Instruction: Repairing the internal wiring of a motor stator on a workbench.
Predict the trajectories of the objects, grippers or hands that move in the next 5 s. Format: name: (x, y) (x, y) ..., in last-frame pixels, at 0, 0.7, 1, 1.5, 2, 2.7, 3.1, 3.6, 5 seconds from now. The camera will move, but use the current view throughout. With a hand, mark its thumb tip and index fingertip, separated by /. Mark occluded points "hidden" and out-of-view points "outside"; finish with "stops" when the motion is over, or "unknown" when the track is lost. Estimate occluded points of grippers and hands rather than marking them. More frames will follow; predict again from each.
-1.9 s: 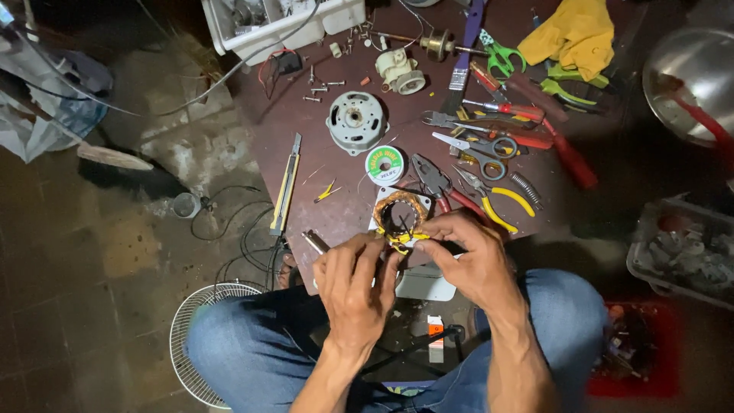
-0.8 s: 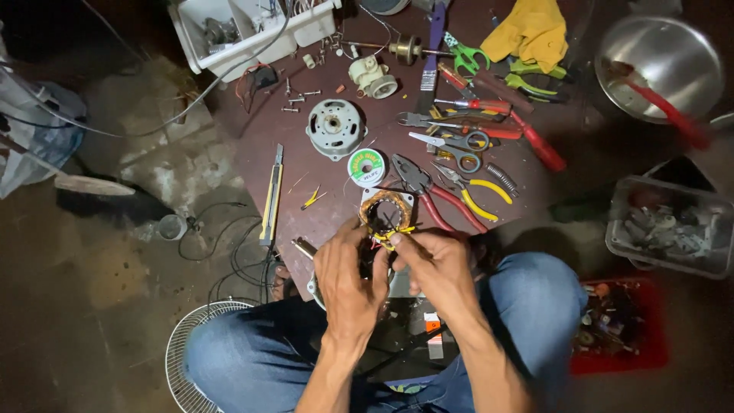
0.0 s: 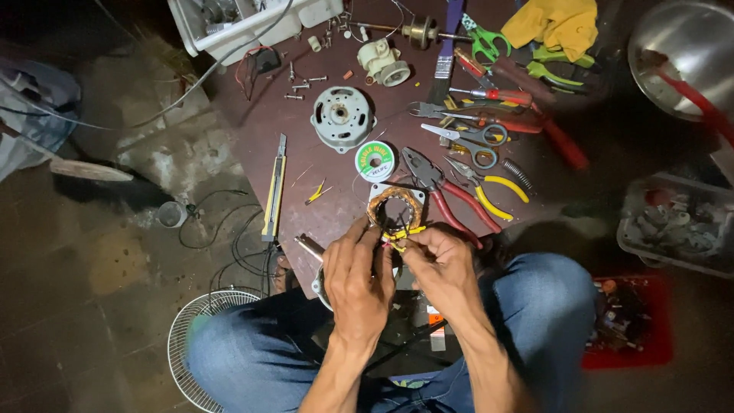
right hand: (405, 250)/(400, 249) (412, 250)/(403, 248) (405, 243)/(398, 246) (402, 247)/(397, 250) (402, 247)/(398, 251) (405, 250)/(401, 251) (407, 250)/(402, 252) (406, 249)/(401, 251) (407, 241)/(403, 231)

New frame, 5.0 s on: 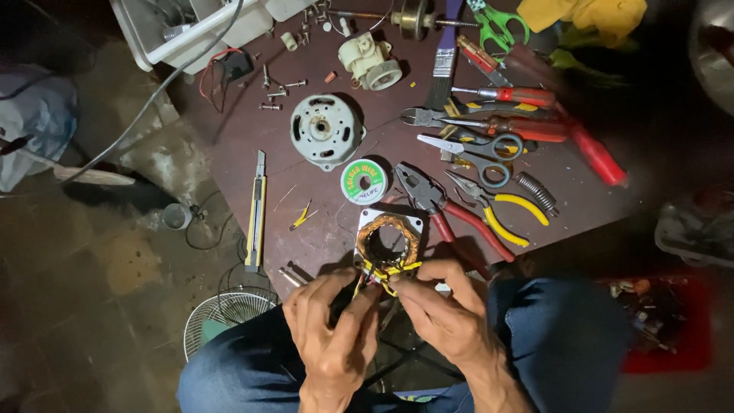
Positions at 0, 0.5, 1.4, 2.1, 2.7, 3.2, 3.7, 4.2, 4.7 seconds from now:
copper-wound motor stator with yellow-sleeved wires: (388, 242) (389, 248) (386, 266) (381, 271) (380, 282) (384, 273) (385, 271) (381, 287) (384, 275)
left hand: (376, 302)/(372, 286) (371, 302)/(375, 289) (372, 318)/(369, 330) (372, 318)/(359, 336) (372, 321)/(363, 335) (368, 311)/(364, 329) (371, 308)/(361, 333) (369, 321)/(366, 327) (378, 309)/(369, 309)
right hand: (400, 286)/(394, 278) (406, 289)/(401, 281) (401, 288)/(397, 298) (398, 291)/(389, 301) (398, 307)/(394, 307) (407, 298)/(397, 297) (406, 293)/(401, 293) (397, 303)/(406, 282) (399, 296)/(405, 282)

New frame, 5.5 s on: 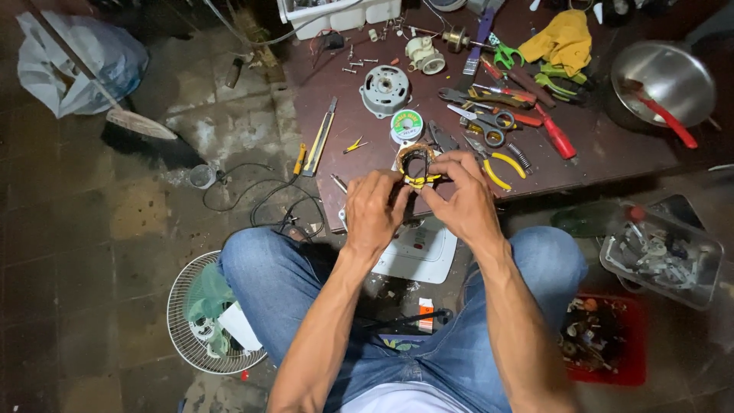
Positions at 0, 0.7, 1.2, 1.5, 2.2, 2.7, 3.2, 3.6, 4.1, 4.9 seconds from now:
left hand: (408, 189)/(400, 180) (393, 192)/(393, 175) (389, 186)/(391, 183) (390, 184)/(394, 185) (393, 186)/(396, 185) (401, 192)/(402, 189) (394, 193)/(397, 187) (397, 184)/(399, 182) (407, 189)/(404, 181) (408, 188)/(405, 177)

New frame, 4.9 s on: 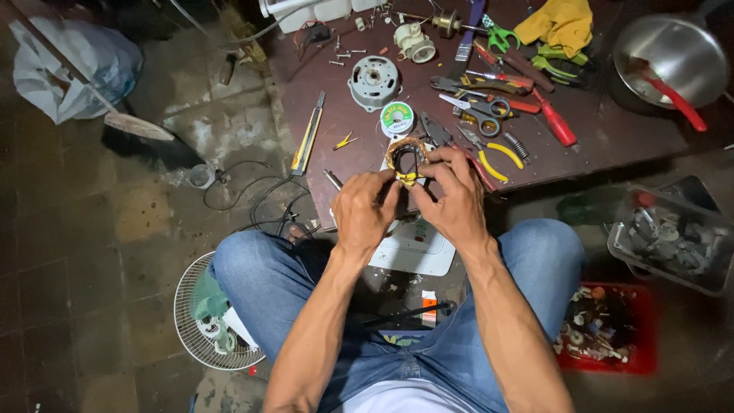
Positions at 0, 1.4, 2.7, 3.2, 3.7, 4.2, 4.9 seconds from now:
left hand: (398, 186)/(394, 174) (381, 190)/(387, 184) (390, 188)/(391, 178) (392, 189)/(393, 176) (392, 188)/(393, 173) (408, 186)/(392, 174) (403, 185)/(392, 173)

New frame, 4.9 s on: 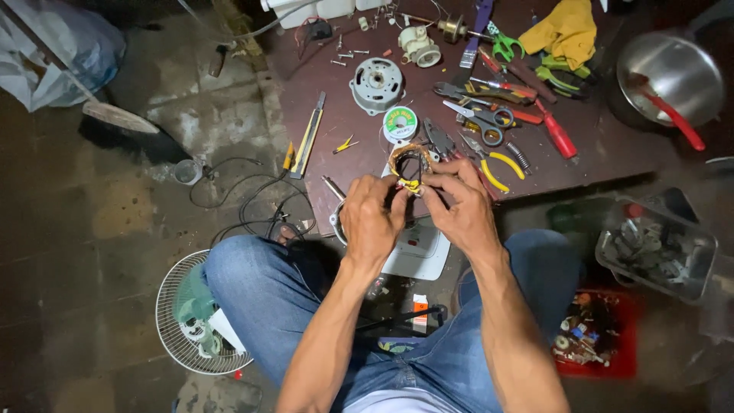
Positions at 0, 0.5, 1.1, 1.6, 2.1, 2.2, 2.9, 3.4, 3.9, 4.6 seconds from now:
left hand: (407, 193)/(396, 181) (406, 193)/(395, 173) (404, 194)/(392, 167) (406, 194)/(394, 172) (406, 192)/(387, 168) (405, 191)/(387, 163) (404, 193)/(374, 154) (403, 194)/(385, 154) (405, 194)/(397, 171) (400, 186)/(398, 176)
right hand: (422, 187)/(422, 178) (420, 185)/(421, 168) (402, 174)/(407, 170) (400, 170)/(400, 168) (405, 176)/(403, 171) (406, 171)/(402, 170) (400, 175)/(404, 174) (398, 176)/(404, 174) (406, 173)/(405, 172) (397, 179)/(404, 179)

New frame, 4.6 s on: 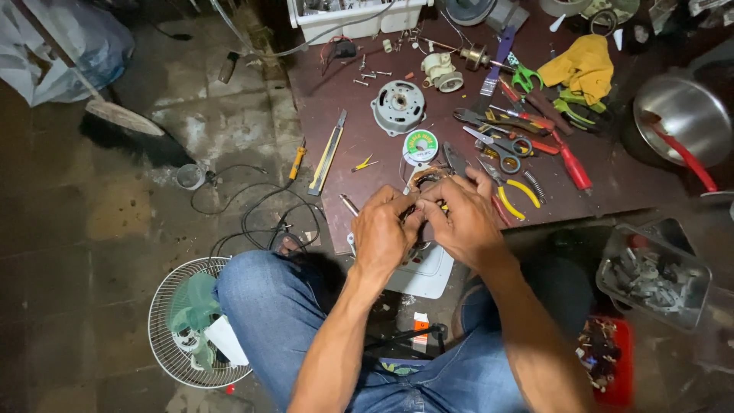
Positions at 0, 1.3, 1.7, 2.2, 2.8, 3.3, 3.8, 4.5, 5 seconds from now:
left hand: (423, 210)/(420, 199) (425, 217)/(419, 197) (399, 210)/(409, 198) (409, 202)/(423, 174) (399, 206)/(411, 194) (410, 200)/(421, 188) (422, 219)/(416, 193) (422, 218)/(415, 191) (432, 212)/(434, 201)
right hand: (420, 203)/(427, 203) (432, 201)/(432, 186) (454, 204)/(448, 197) (420, 201)/(424, 198) (417, 200)/(420, 201) (427, 206)/(431, 199) (436, 226)/(451, 224) (433, 216)/(452, 203) (442, 210)/(446, 205)

